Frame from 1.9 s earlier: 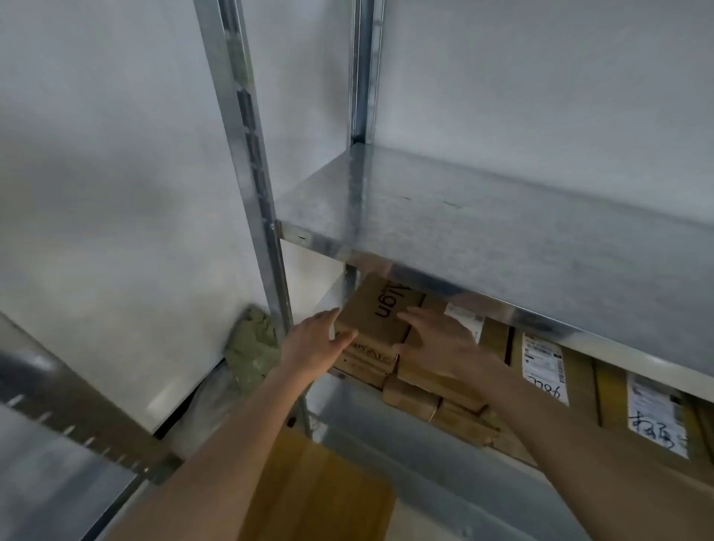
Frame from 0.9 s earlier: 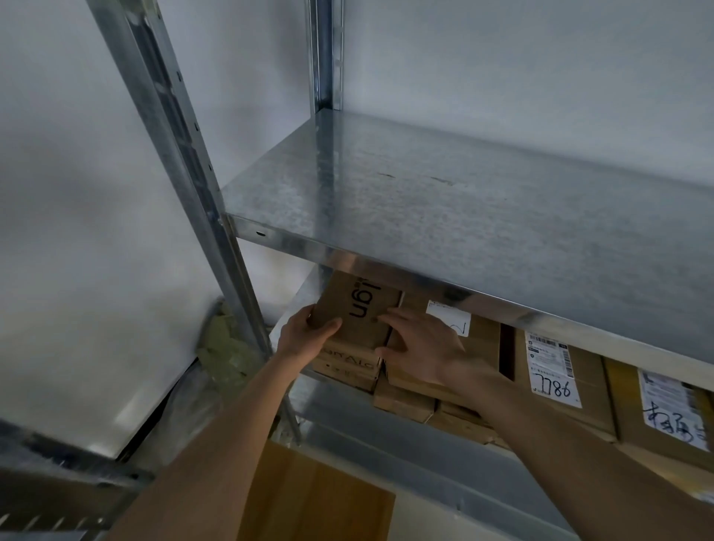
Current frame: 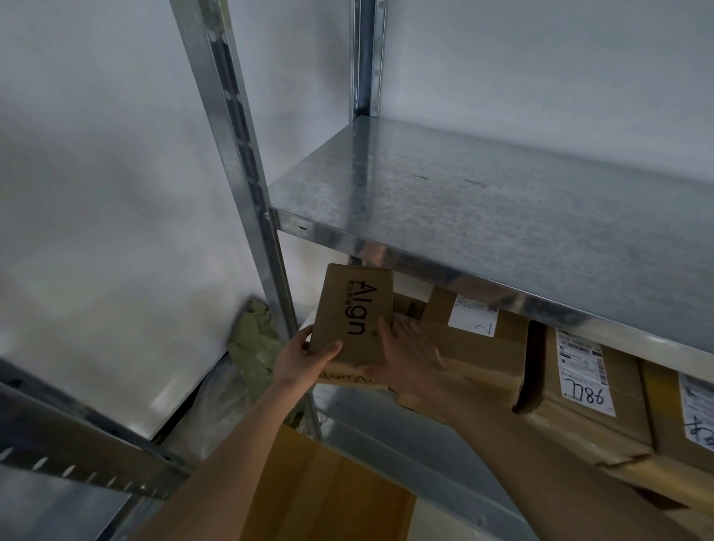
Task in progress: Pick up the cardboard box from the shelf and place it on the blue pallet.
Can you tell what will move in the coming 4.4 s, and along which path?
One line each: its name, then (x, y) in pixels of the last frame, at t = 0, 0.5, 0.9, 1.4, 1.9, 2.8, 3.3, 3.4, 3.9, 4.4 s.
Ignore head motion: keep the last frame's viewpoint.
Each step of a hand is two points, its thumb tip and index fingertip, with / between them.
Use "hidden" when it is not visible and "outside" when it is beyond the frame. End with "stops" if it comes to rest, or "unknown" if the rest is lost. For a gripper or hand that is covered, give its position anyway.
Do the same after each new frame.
cardboard box printed Algn: (355, 318) (346, 320) (360, 373) outside hidden hidden hidden hidden hidden hidden
left hand: (343, 343)/(325, 329) (335, 357)/(313, 330) (361, 429)/(312, 384) outside unknown
right hand: (354, 365)/(382, 312) (352, 372)/(372, 309) (384, 455)/(386, 355) outside unknown

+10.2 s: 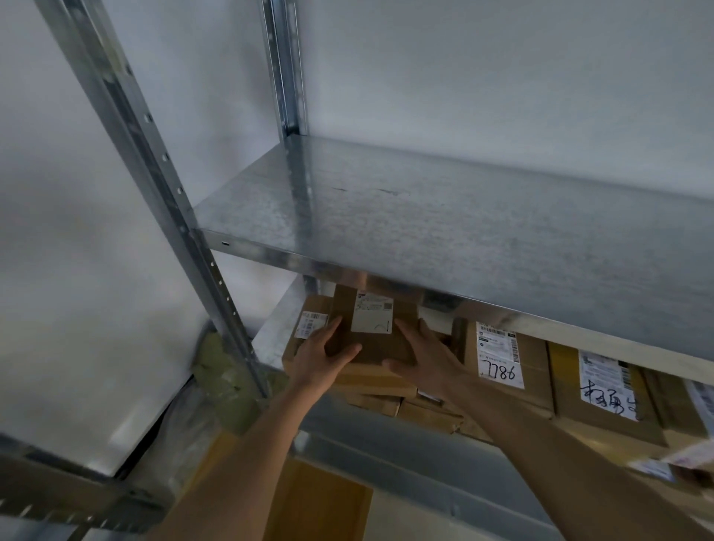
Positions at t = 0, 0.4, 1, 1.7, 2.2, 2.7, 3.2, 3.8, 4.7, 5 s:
cardboard box with white label: (374, 335) (371, 339) (342, 418) hidden hidden hidden hidden hidden hidden hidden
left hand: (362, 344)/(338, 315) (363, 358)/(334, 319) (331, 471)/(271, 402) unknown
right hand: (382, 362)/(396, 317) (384, 366)/(397, 316) (360, 473)/(361, 368) unknown

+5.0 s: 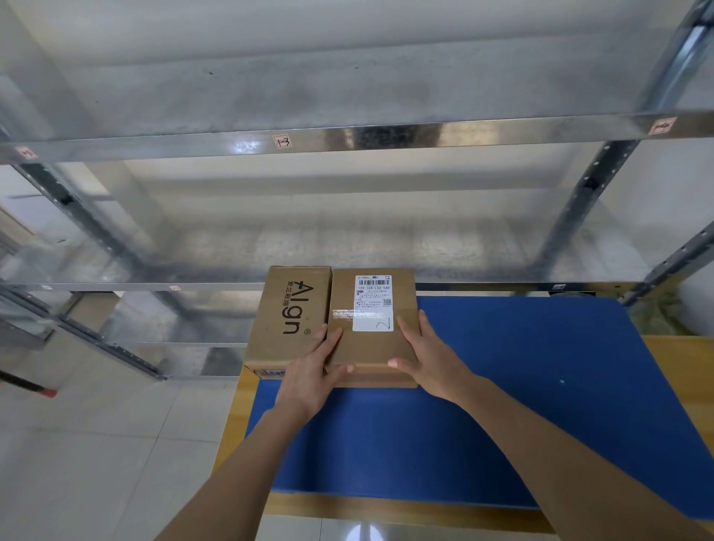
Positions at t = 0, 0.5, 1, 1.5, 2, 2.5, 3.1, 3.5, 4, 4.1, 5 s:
left hand: (351, 364)/(338, 329) (351, 360)/(338, 324) (349, 341)/(334, 304) (572, 319)/(545, 246) unknown
right hand: (389, 359)/(401, 313) (389, 357)/(402, 311) (437, 354)/(443, 304) outside unknown

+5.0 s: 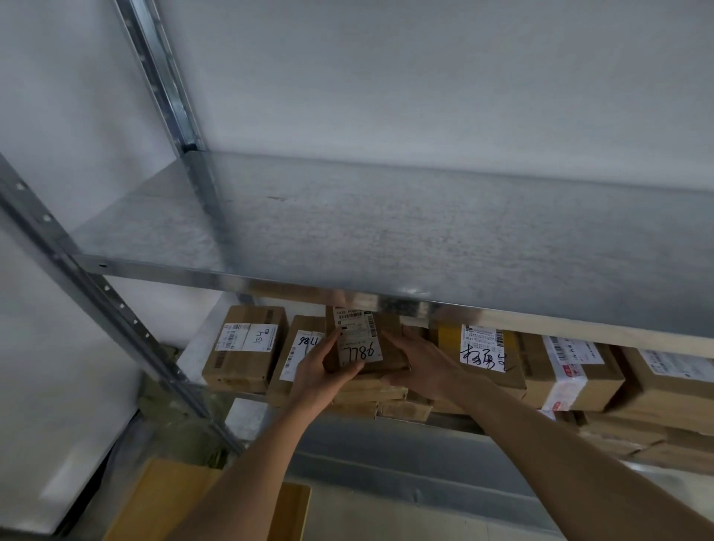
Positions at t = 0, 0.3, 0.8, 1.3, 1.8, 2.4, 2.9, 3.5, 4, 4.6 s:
cardboard box marked 7786: (366, 351) (350, 361) (294, 526) hidden hidden hidden hidden hidden hidden hidden
left hand: (364, 366)/(342, 328) (350, 395)/(328, 352) outside unknown
right hand: (385, 382)/(380, 327) (373, 400)/(368, 338) outside/(297, 477) unknown

